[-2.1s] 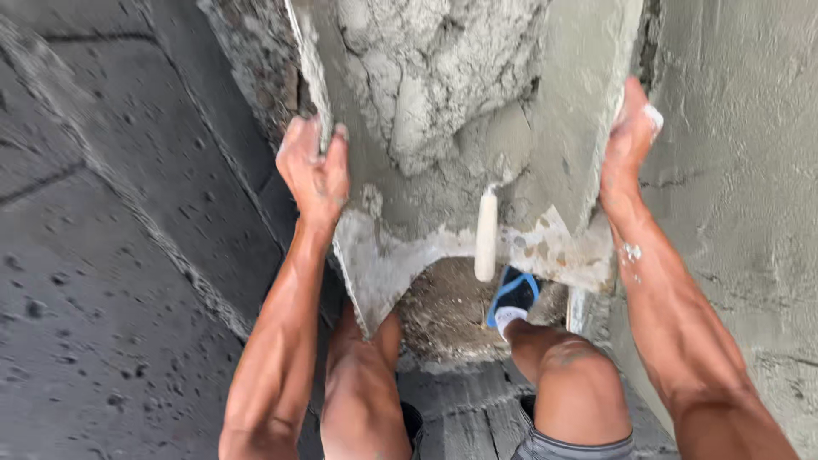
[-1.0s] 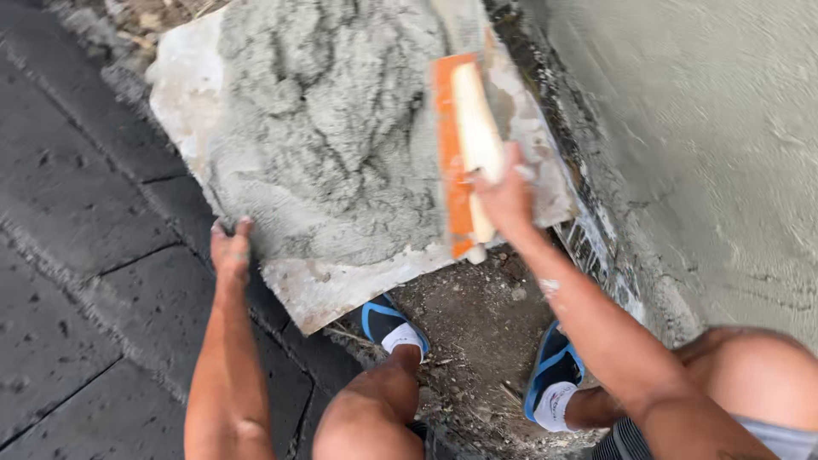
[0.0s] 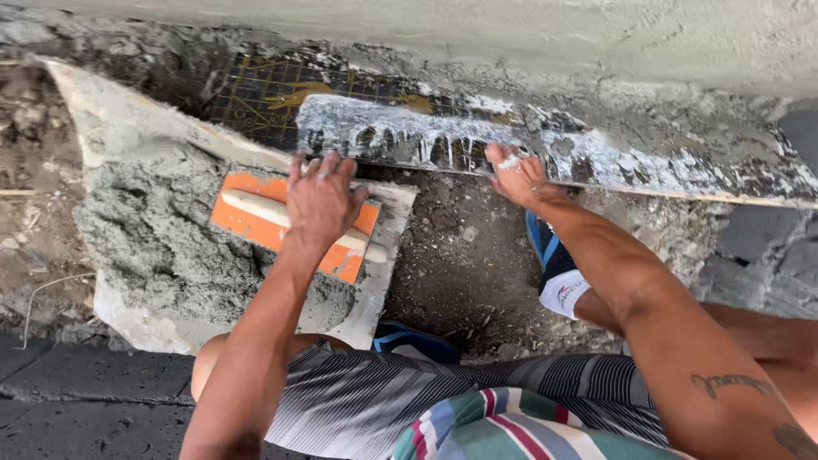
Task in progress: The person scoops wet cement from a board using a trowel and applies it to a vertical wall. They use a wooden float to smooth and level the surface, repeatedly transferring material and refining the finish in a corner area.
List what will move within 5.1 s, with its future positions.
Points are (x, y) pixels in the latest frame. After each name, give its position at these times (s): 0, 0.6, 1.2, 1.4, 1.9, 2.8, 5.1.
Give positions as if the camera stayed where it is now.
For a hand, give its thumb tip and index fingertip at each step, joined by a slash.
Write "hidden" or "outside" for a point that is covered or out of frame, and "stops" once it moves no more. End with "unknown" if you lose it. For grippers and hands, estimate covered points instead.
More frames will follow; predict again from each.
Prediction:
long dark paint-stained plywood plank: (511, 134) (497, 119) (538, 135) (539, 143) (527, 149) (434, 202) hidden
left hand: (372, 184)/(353, 158) (381, 128)/(354, 104) (427, 127)/(429, 123) (424, 134)/(421, 129) (415, 148)/(409, 144) (316, 270)/(312, 267) outside
right hand: (479, 172)/(482, 138) (490, 151)/(499, 131) (636, 183)/(628, 185) (688, 166)/(671, 166) (673, 177)/(675, 176) (673, 293)/(662, 282) (236, 450)/(272, 433)

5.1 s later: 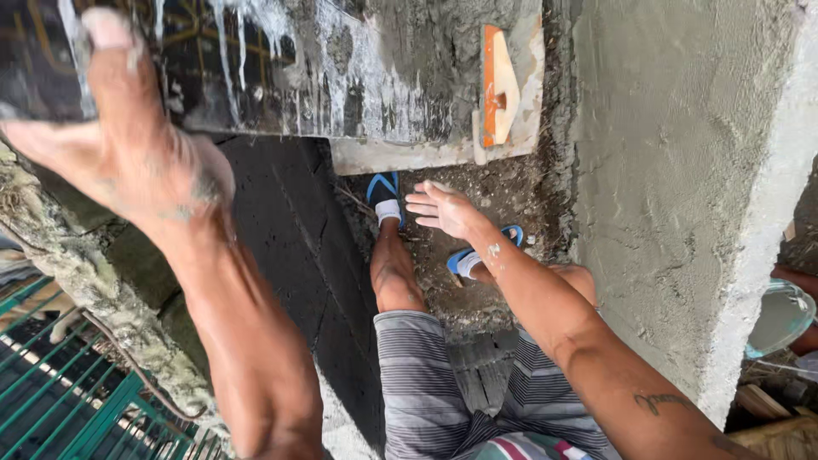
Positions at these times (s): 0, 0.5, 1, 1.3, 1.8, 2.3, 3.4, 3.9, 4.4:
pointed steel trowel with pale handle: (478, 134) (478, 134) (478, 127) (469, 173) (494, 90) outside (467, 152) (499, 198) (549, 16)
long dark paint-stained plywood plank: (281, 64) (364, 52) (394, 73) (316, 35) outside (72, 91) outside outside outside
left hand: (110, 65)/(74, 57) outside/(237, 17) outside/(295, 17) (315, 69)/(302, 52) (348, 108)/(335, 87) (368, 162)/(357, 130) outside outside unknown
right hand: (413, 165)/(398, 174) (454, 141)/(482, 139) (448, 144)/(479, 130) (481, 181)/(484, 208) (444, 223)/(455, 179) (351, 102)/(407, 17) (438, 169)/(441, 177) (470, 201)/(465, 206) (483, 23)/(485, 20)

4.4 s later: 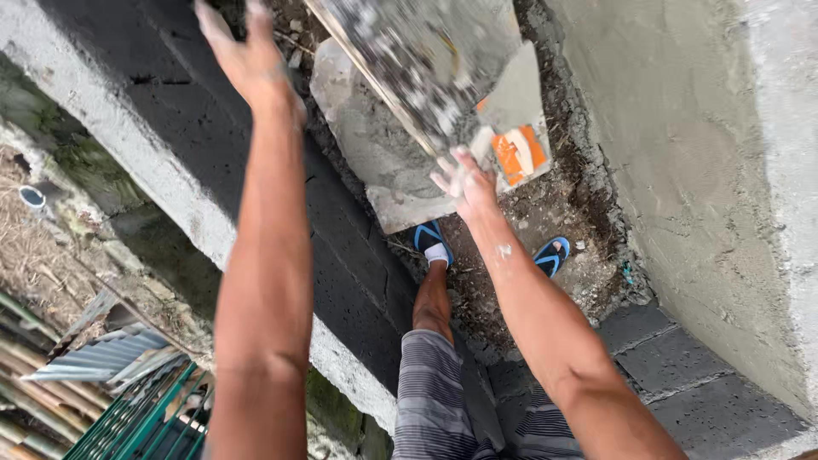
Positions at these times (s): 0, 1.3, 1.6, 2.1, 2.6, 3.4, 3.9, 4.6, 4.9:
pointed steel trowel with pale handle: (505, 109) (619, 272) (601, 250) (570, 180) (586, 199) (535, 118) (506, 106) (551, 173) (627, 247)
orange float with wooden handle: (515, 152) (515, 152) (515, 152) (515, 152) (516, 148) (434, 191) (436, 159) (508, 138) (573, 164)
long dark paint-stained plywood plank: (415, 57) hidden outside hidden hidden hidden hidden hidden hidden
right hand: (454, 131)/(457, 121) (620, 288)/(597, 285) (587, 296)/(591, 288) (570, 232)/(581, 220) (591, 231)/(595, 228) (536, 134)/(537, 135) (503, 124)/(502, 111) (556, 234)/(570, 221) (588, 303)/(605, 294)

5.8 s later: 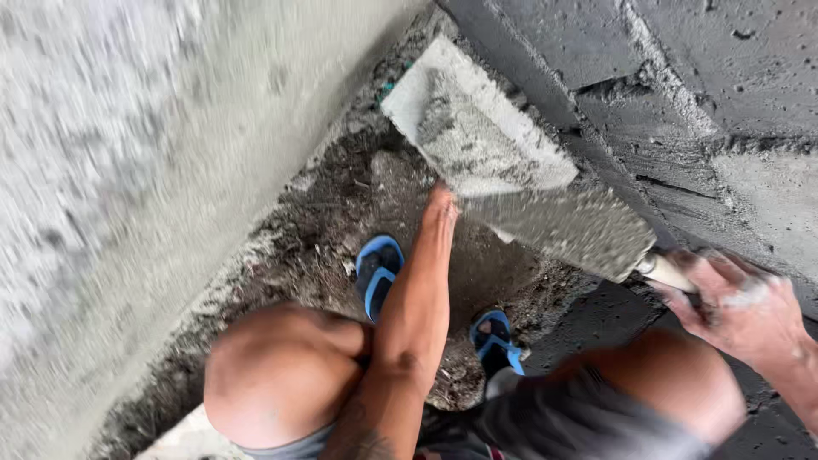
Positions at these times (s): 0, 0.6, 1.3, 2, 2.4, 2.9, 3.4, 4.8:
pointed steel trowel with pale handle: (582, 233) (572, 210) (581, 189) (595, 207) (591, 203) (587, 215) (600, 213) (579, 257)
orange float with wooden handle: (476, 125) (470, 115) (461, 73) (470, 77) (486, 72) (492, 62) (516, 47) (472, 82)
left hand: (468, 149)/(480, 142) (462, 129)/(476, 128) (460, 72)/(469, 79) (477, 94)/(443, 90) (491, 99)/(449, 88) (501, 86)/(470, 68) (520, 78)/(492, 62) (475, 102)/(457, 86)
right hand: (661, 290)/(678, 260) (592, 279)/(604, 250) (584, 269)/(595, 247) (590, 295)/(588, 289) (591, 289)/(586, 290) (589, 303)/(583, 308) (602, 300)/(596, 304) (581, 327)/(571, 329)

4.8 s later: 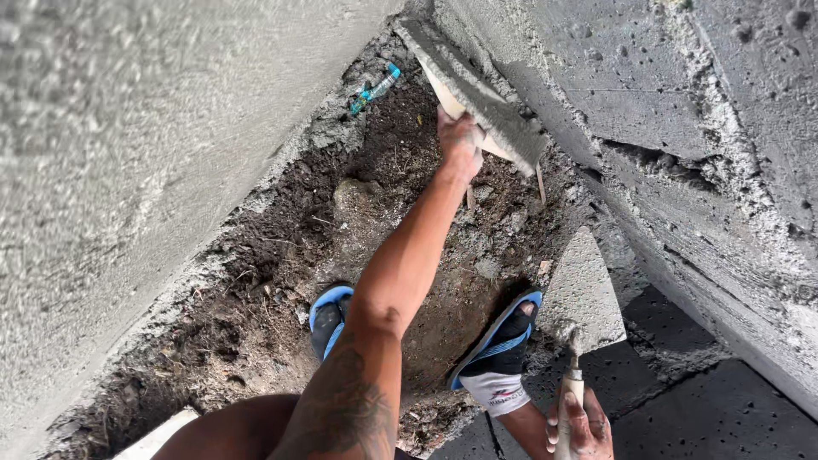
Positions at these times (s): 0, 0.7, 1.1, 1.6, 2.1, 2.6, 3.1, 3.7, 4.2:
pointed steel trowel with pale handle: (582, 307) (574, 305) (576, 301) (576, 291) (569, 281) (526, 255) (508, 217) (220, 367) (139, 441)
orange float with wooden handle: (470, 96) (484, 78) (503, 72) (529, 59) (595, 60) outside (346, 288) outside (251, 459)
left hand: (476, 113)/(457, 89) (500, 84)/(469, 56) (512, 82)/(470, 56) (532, 81)/(491, 43) (582, 85)/(555, 59) outside (317, 326)/(297, 301) outside outside/(252, 458)
right hand: (571, 394)/(560, 389) (564, 398)/(554, 394) (565, 396)/(554, 389) (567, 388)/(555, 388) (567, 379)/(555, 380) (549, 361)/(547, 368) (530, 281)/(528, 260) (290, 355)/(262, 337) (168, 421)/(160, 405)

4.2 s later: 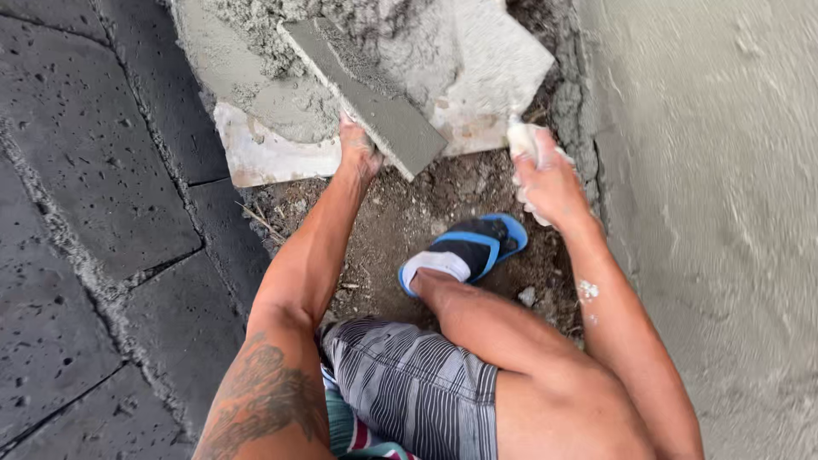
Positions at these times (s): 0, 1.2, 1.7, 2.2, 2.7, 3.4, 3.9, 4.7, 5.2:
pointed steel trowel with pale handle: (505, 79) (565, 205) (546, 436) outside outside outside outside outside outside
orange float with wooden handle: (364, 98) (517, 182) (503, 347) (530, 408) (557, 419) (570, 446) outside outside outside
left hand: (368, 104)/(358, 91) (511, 204)/(523, 211) (494, 340)/(482, 353) (531, 409)/(520, 417) (557, 424)/(547, 429) (559, 446)/(577, 430) outside/(587, 437) outside outside
right hand: (518, 153)/(524, 132) (533, 305)/(569, 272) (462, 452)/outside outside outside outside outside outside outside

